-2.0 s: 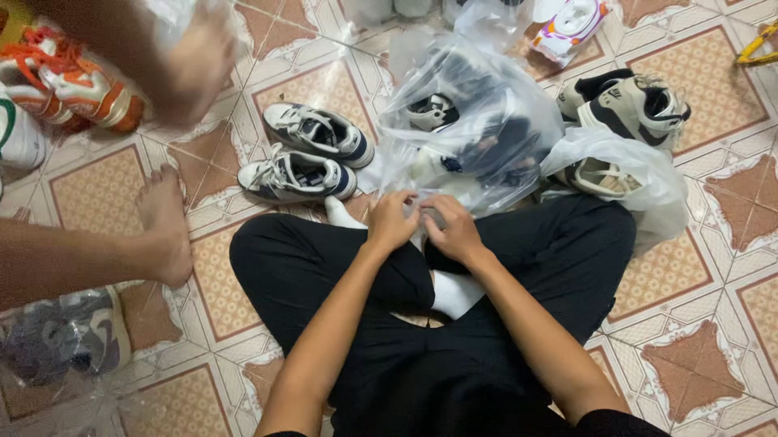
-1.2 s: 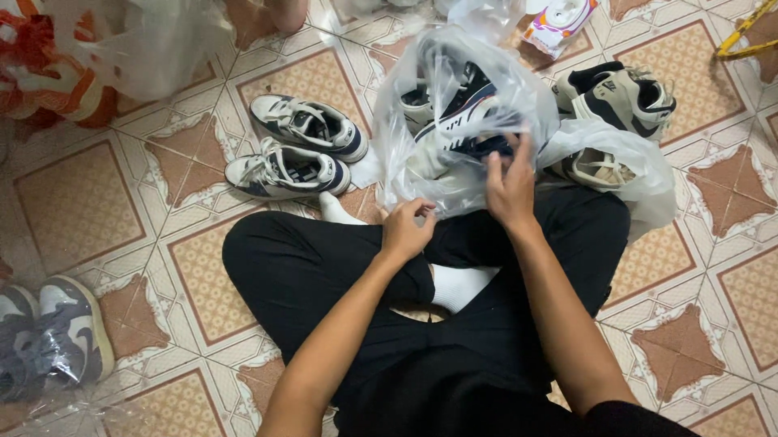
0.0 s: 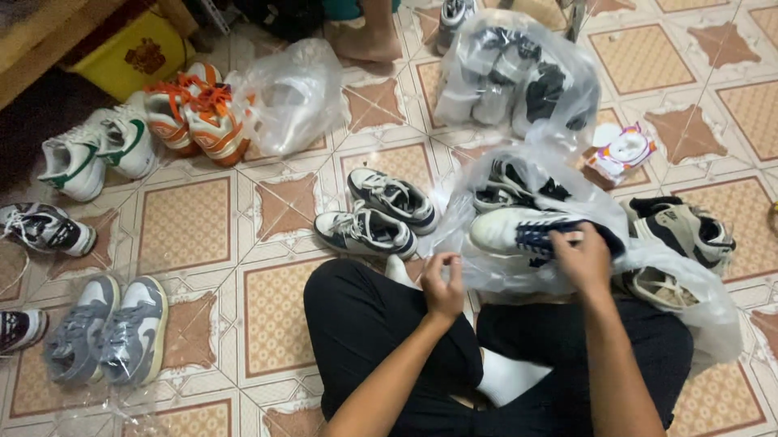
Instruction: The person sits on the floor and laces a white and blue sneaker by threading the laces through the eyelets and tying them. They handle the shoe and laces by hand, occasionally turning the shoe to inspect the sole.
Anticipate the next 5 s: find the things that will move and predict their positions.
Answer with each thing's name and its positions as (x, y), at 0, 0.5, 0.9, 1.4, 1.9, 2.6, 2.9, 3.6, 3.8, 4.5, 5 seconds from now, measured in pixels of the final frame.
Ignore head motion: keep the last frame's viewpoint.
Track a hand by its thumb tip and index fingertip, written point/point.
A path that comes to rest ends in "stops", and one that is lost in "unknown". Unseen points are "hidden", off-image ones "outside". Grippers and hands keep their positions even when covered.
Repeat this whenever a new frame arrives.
white and blue sneaker: (537, 235) (559, 258) (555, 277) (508, 260) (460, 282) (432, 270) (439, 262) (441, 269) stops
navy blue shoelace: (541, 237) (590, 286) (586, 320) (547, 314) (497, 342) (445, 295) (448, 282) (449, 271) (450, 273) (443, 273) (451, 268)
translucent plastic bag: (523, 212) (509, 222) (531, 243) stops
left hand: (454, 259)/(458, 257) (446, 259)/(449, 263) (434, 282)/(436, 281) (452, 361)/(453, 358) (480, 324)/(462, 311) (440, 283)/(438, 280) (444, 283)/(442, 279) (437, 304)/(435, 274) (434, 308)/(438, 279) (419, 305)/(434, 278) (368, 286)/(373, 267)
right hand: (551, 233)/(568, 231) (594, 264)/(577, 253) (593, 299)/(574, 284) (539, 276)/(528, 268) (493, 298)/(478, 289) (458, 289)/(456, 295) (458, 295)/(463, 296) (457, 296)/(464, 276) (458, 300)/(452, 283) (479, 289)/(480, 288) (544, 275)/(546, 279)

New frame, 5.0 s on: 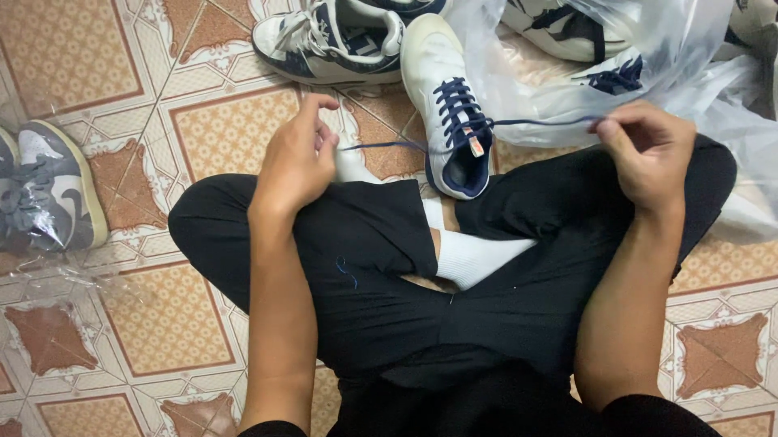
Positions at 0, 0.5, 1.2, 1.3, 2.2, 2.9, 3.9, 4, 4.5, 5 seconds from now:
navy blue shoelace: (461, 119) (464, 115) (452, 115) (453, 113) (451, 109) (454, 108) (480, 96) (481, 94) (464, 100) (457, 108)
left hand: (330, 141)/(336, 111) (459, 155)/(457, 121) (483, 199)/(456, 193) (466, 177)/(453, 172) (420, 117)/(390, 113) (388, 86)/(379, 97) (329, 72)/(313, 102) (317, 70)/(306, 99) (317, 72)/(303, 75) (335, 90)/(346, 123)
right hand: (600, 119)/(600, 125) (521, 130)/(528, 159) (484, 138)/(483, 139) (485, 138)/(485, 143) (494, 105)/(525, 84) (515, 75)/(522, 86) (555, 70)/(548, 89) (597, 64)/(553, 93) (558, 78)/(569, 95) (535, 95)/(545, 109)

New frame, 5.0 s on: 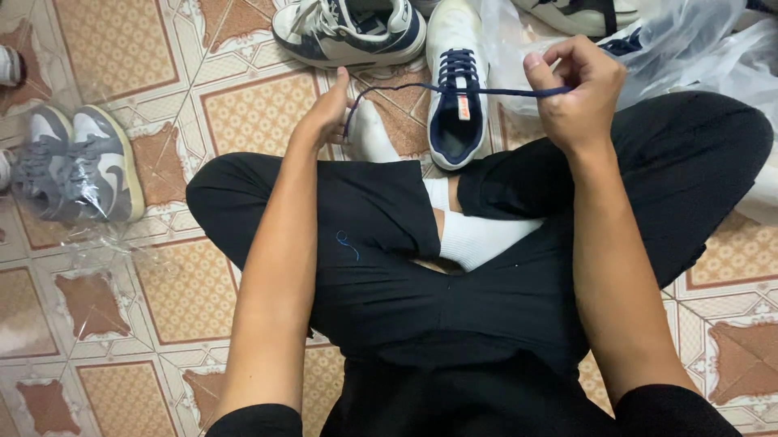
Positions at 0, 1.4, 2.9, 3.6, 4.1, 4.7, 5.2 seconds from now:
white and blue sneaker: (456, 83) (456, 83) (451, 67) (453, 73) (454, 71) (459, 70) (461, 69)
left hand: (341, 64)/(356, 102) (300, 38)/(353, 43) (460, 178)/(464, 157) (458, 136)/(454, 94) (442, 132)/(450, 88) stops
right hand: (530, 54)/(542, 69) (498, 104)/(505, 90) (468, 94)/(479, 88) (472, 91)/(476, 91) (481, 77)/(478, 84) (486, 77)/(503, 61) (502, 49)/(522, 37)

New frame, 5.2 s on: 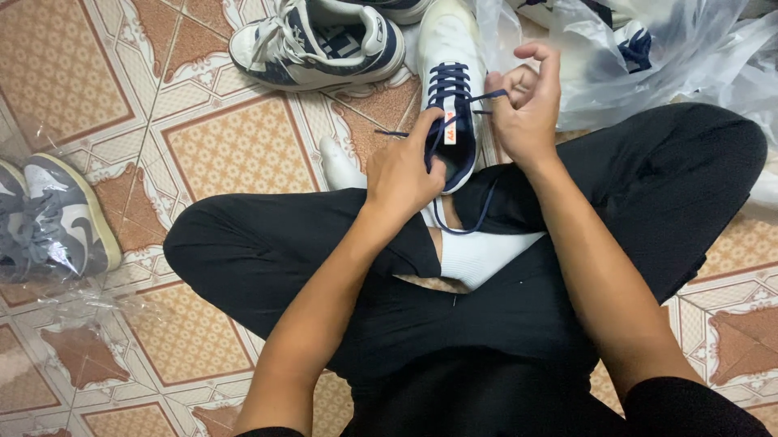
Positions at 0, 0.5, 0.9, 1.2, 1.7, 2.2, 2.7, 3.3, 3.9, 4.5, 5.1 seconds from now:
left hand: (433, 162)/(439, 113) (431, 163)/(438, 112) (433, 163)/(440, 109) (429, 163)/(434, 111) (415, 112)/(414, 102) (428, 110)/(428, 106) (423, 96)/(424, 98) (416, 81)/(401, 74) (404, 90)/(392, 65) (391, 77)/(380, 69) (363, 60)/(343, 78)
right hand: (494, 71)/(515, 57) (532, 49)/(538, 50) (562, 45)/(549, 63) (618, 32)/(642, 43) (530, 104)/(552, 75) (431, 139)/(438, 118) (428, 138)/(439, 121) (432, 136)/(431, 116) (435, 135)/(438, 117) stops

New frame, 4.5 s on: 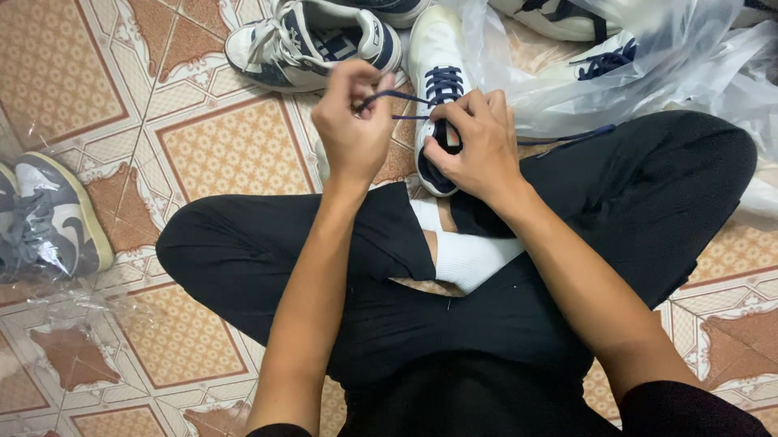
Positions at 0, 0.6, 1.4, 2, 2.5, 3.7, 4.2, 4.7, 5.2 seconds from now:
white and blue sneaker: (440, 92) (442, 92) (440, 97) (442, 95) (443, 95) (459, 97) (454, 97) (451, 97) (440, 99)
navy blue shoelace: (441, 89) (441, 89) (442, 87) (442, 87) (444, 85) (460, 86) (457, 83) stops
left hand: (389, 79)/(378, 71) (361, 63)/(341, 80) (361, 171)/(338, 110) (447, 119)/(439, 111) (467, 143)/(455, 150) (458, 132)/(455, 112) (450, 123)/(443, 107) (446, 123)/(440, 110) (432, 113)/(420, 117)
right hand: (430, 137)/(433, 119) (431, 134)/(436, 117) (453, 113)/(460, 90) (472, 109)/(469, 116) (459, 105)/(463, 95) (468, 81)/(488, 83) (573, 43)/(589, 43) (742, 17)/outside unknown

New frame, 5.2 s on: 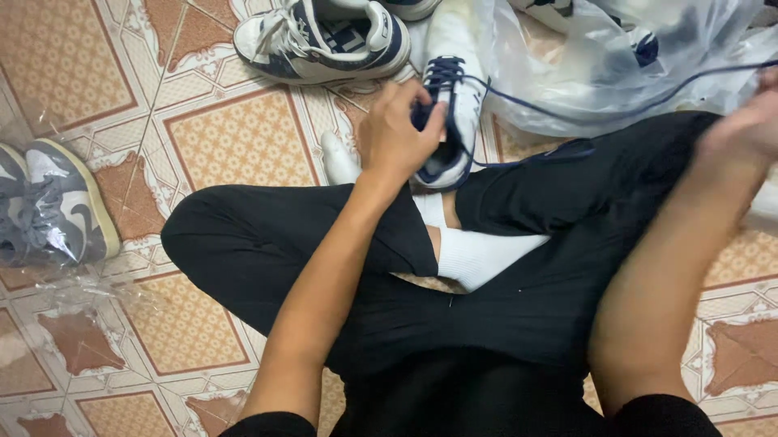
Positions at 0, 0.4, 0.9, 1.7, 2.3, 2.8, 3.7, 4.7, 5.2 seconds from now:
navy blue shoelace: (461, 73) (460, 73) (461, 72) (437, 79) (458, 69) (450, 80) (453, 70) (448, 78) (452, 82)
left hand: (439, 104)/(427, 108) (443, 93)/(445, 88) (444, 90)/(446, 94) (416, 65)/(385, 49) (90, 87)/(96, 53) (343, 276)/(281, 253) (445, 96)/(447, 78) (425, 304)/(465, 279) (481, 263)/(507, 204)

